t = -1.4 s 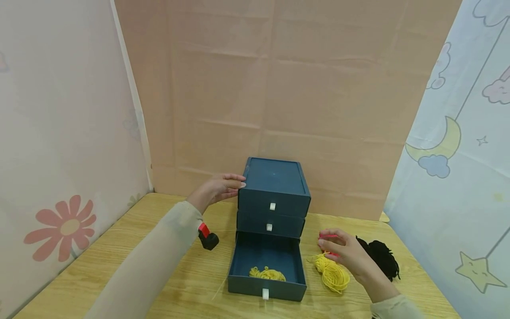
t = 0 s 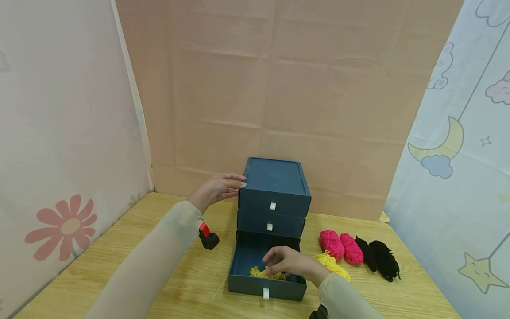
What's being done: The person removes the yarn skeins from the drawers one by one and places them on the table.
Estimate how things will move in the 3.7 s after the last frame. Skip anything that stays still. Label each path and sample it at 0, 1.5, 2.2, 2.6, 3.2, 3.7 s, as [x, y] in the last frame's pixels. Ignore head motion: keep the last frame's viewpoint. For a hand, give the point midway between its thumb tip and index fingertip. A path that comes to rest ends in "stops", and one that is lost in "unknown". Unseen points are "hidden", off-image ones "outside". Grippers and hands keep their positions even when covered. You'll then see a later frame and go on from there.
thin yellow yarn skein: [266, 275] [278, 251] [327, 226] [348, 233] [358, 264] [356, 277]

